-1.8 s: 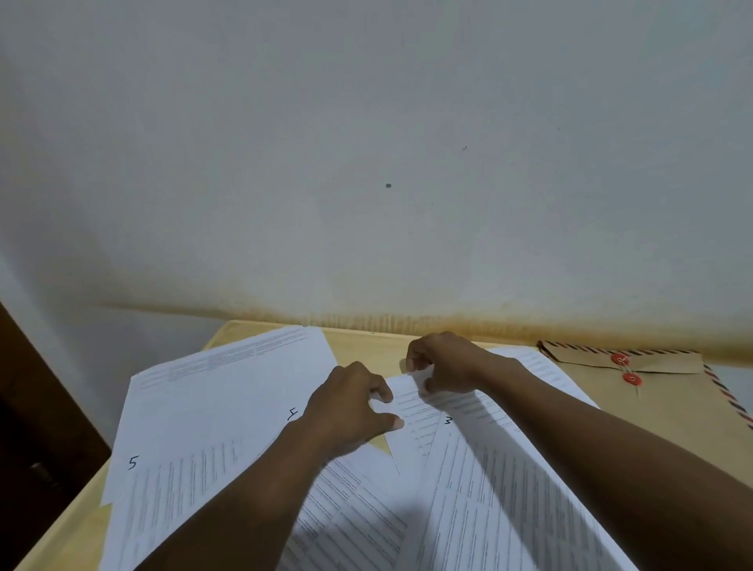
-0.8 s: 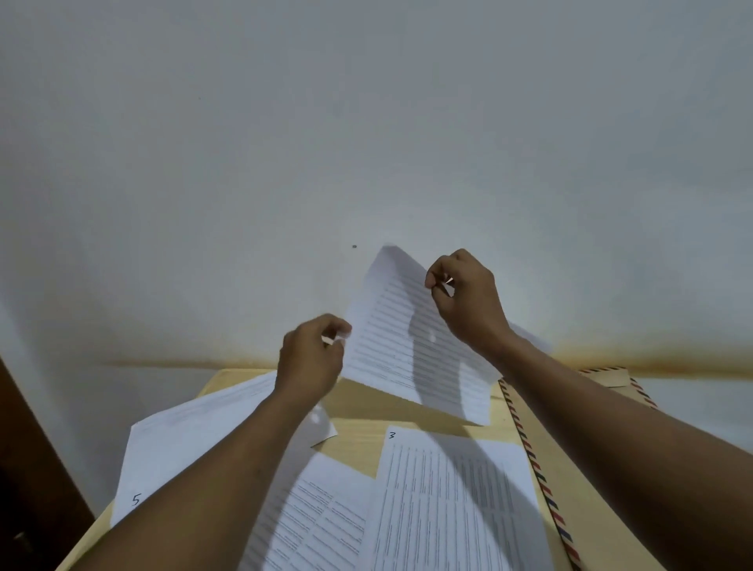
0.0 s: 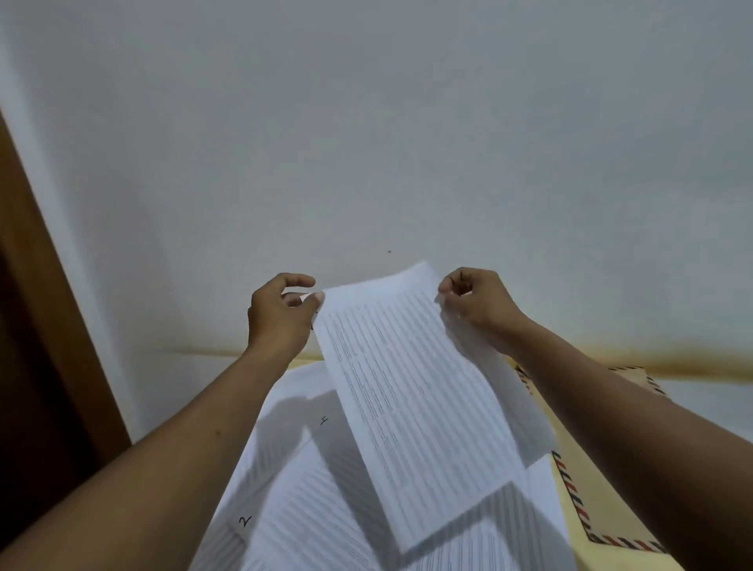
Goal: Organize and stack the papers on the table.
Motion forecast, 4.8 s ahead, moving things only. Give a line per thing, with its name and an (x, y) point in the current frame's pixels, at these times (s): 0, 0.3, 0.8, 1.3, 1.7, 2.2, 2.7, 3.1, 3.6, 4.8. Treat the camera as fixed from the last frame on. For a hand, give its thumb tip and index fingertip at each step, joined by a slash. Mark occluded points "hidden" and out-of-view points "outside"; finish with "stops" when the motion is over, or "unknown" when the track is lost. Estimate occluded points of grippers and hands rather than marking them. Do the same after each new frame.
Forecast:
printed sheet numbered 1: (424, 400) (384, 499) (325, 564) outside outside outside outside outside outside (275, 446)
printed sheet numbered 2: (312, 530) (312, 530) (312, 530) hidden hidden hidden hidden hidden (306, 510) (309, 306)
left hand: (318, 295)/(314, 286) (320, 389)/(318, 389) (283, 472)/(282, 462) (223, 517)/(224, 504) (228, 506)/(227, 486) (231, 510)/(235, 492) (239, 520)/(243, 505) (241, 512)/(245, 499) (245, 509)/(249, 496) (267, 324)/(269, 311)
right hand: (450, 297)/(443, 296) (381, 396)/(376, 386) (340, 446)/(327, 451) (299, 484)/(279, 480) (298, 483)/(283, 470) (295, 488)/(280, 472) (285, 503)/(275, 460) (288, 497)/(285, 464) (285, 493)/(277, 459) (344, 287)/(329, 285)

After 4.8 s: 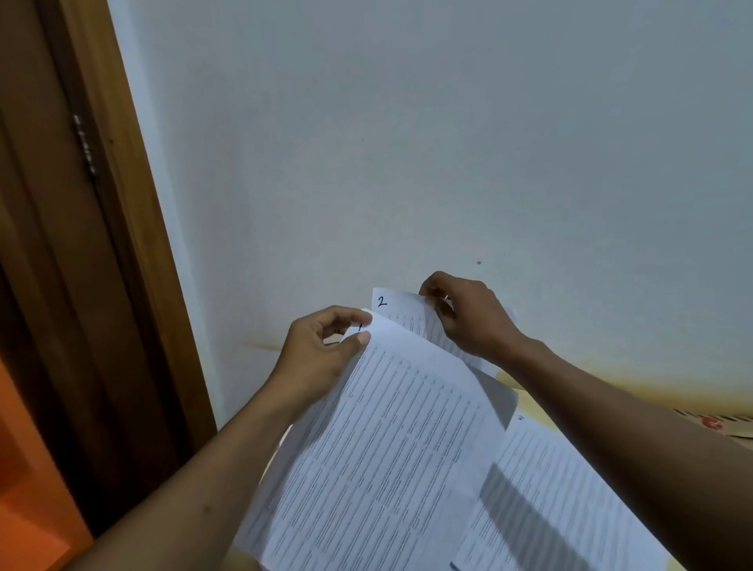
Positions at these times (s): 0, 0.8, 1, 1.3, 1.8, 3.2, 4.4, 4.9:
printed sheet numbered 1: (376, 465) (383, 452) (385, 455) (384, 463) (391, 467) (389, 474) (395, 478) (397, 487)
left hand: (365, 334)/(367, 321) (387, 326)/(380, 306) (379, 324)/(383, 313) (384, 337)/(379, 321) (386, 341)/(388, 332) (391, 343)/(392, 330) (395, 354)/(395, 333) (389, 359)/(395, 343)
right hand: (439, 300)/(424, 296) (433, 338)/(434, 334) (437, 345)/(434, 343) (437, 352)/(430, 353) (442, 355)/(431, 356) (432, 349)/(427, 347) (442, 365)/(429, 347) (438, 375)/(427, 358)

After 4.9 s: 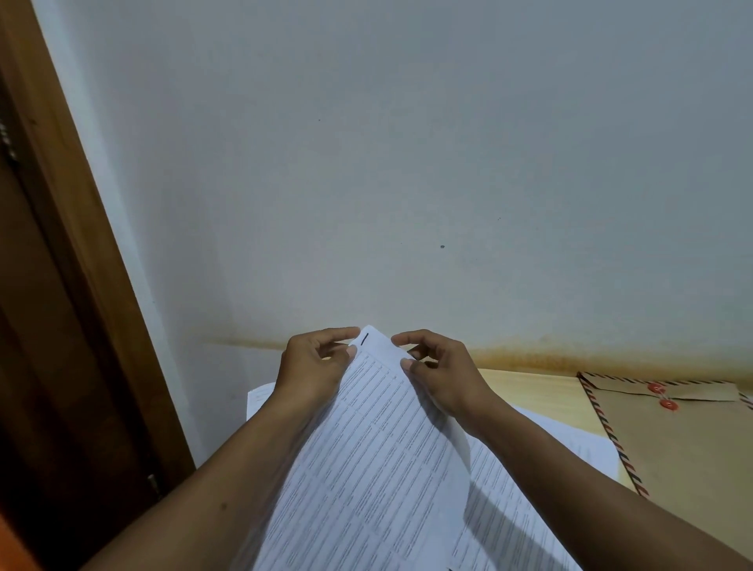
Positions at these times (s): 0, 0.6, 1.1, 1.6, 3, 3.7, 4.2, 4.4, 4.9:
printed sheet numbered 1: (365, 473) (392, 514) (420, 528) (438, 531) (462, 513) (472, 503) (466, 502) stops
printed sheet numbered 3: (518, 506) (518, 506) (554, 502) (548, 495) (497, 400) hidden hidden hidden hidden
left hand: (353, 346)/(359, 330) (372, 395)/(381, 380) (402, 411)/(410, 397) (421, 419)/(430, 405) (438, 408)/(446, 395) (447, 387)/(453, 373) (441, 392)/(446, 377) stops
right hand: (403, 359)/(392, 343) (422, 402)/(408, 390) (513, 428)/(513, 411) (499, 447)/(511, 406) (519, 414)/(499, 390) (499, 398)/(499, 407) (495, 402)/(497, 412) (494, 401)/(494, 405) (490, 395)/(483, 393)

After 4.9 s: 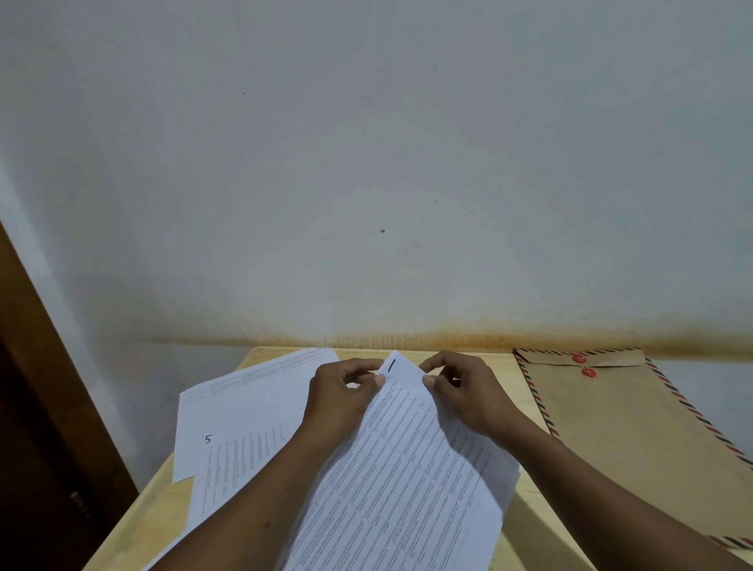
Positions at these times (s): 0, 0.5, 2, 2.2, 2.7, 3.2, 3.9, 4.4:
printed sheet numbered 1: (400, 483) (399, 483) (379, 480) (373, 477) (370, 480) (352, 493) outside outside
printed sheet numbered 4: hidden hidden hidden hidden hidden hidden (326, 430) (342, 453)
left hand: (382, 375)/(384, 364) (376, 375)/(383, 361) (349, 366)/(351, 356) (343, 363)/(344, 351) (338, 370)/(342, 354) (333, 384)/(336, 367) (272, 475)/(278, 458) (261, 482)/(271, 464)
right hand: (427, 376)/(420, 375) (432, 371)/(411, 365) (429, 371)/(418, 364) (454, 384)/(442, 378) (447, 387)/(432, 382) (386, 378)/(379, 378) (334, 459)/(327, 464) (347, 460)/(361, 420)

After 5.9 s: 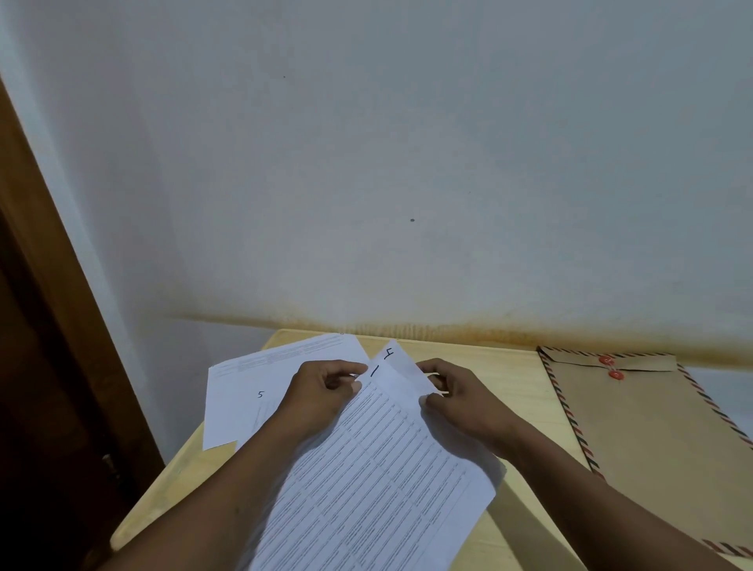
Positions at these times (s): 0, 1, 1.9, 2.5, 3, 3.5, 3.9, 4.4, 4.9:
printed sheet numbered 1: (371, 485) (372, 476) (371, 475) (375, 475) (365, 463) (368, 453) (373, 463) (290, 501) (278, 519)
printed sheet numbered 5: (267, 406) (267, 406) (267, 406) (267, 406) (267, 406) (267, 406) (267, 406) (269, 415) (271, 423)
left hand: (357, 387)/(367, 372) (366, 372)/(376, 359) (365, 374)/(372, 362) (372, 377)/(373, 364) (353, 352)/(353, 343) (346, 353)/(350, 332) (343, 359)/(348, 341) (265, 416)/(273, 399) (244, 441)/(254, 422)
right hand: (431, 399)/(409, 377) (430, 389)/(407, 361) (427, 394)/(402, 366) (426, 387)/(399, 362) (442, 390)/(440, 382) (452, 381)/(451, 365) (463, 388)/(448, 358) (367, 400)/(359, 405) (326, 430)/(334, 389)

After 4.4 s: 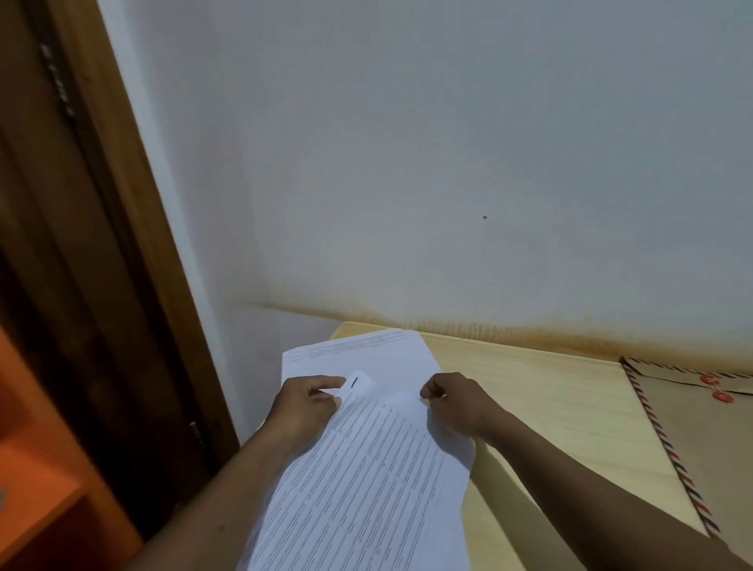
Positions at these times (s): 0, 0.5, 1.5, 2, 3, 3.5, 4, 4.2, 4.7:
printed sheet numbered 1: (359, 485) (347, 501) (405, 477) (433, 476) (454, 482) (454, 483) (453, 483) (446, 486) (433, 477)
printed sheet numbered 5: (362, 400) (382, 407) (436, 383) (477, 377) hidden hidden hidden hidden hidden
printed sheet numbered 6: (359, 356) (348, 370) (366, 374) stops
left hand: (337, 402)/(344, 387) (316, 423)/(326, 406) (379, 385)/(388, 371) (409, 385)/(417, 367) (429, 391)/(436, 375) (433, 388)/(438, 375) (434, 385)/(438, 369) (432, 404)/(437, 378) (412, 394)/(418, 370)
right hand: (434, 397)/(425, 401) (392, 422)/(399, 382) (458, 382)/(446, 376) (501, 392)/(496, 391) (487, 380)/(474, 379) (484, 384)/(469, 381) (481, 386)/(467, 374) (479, 383)/(467, 372) (475, 387)/(457, 374)

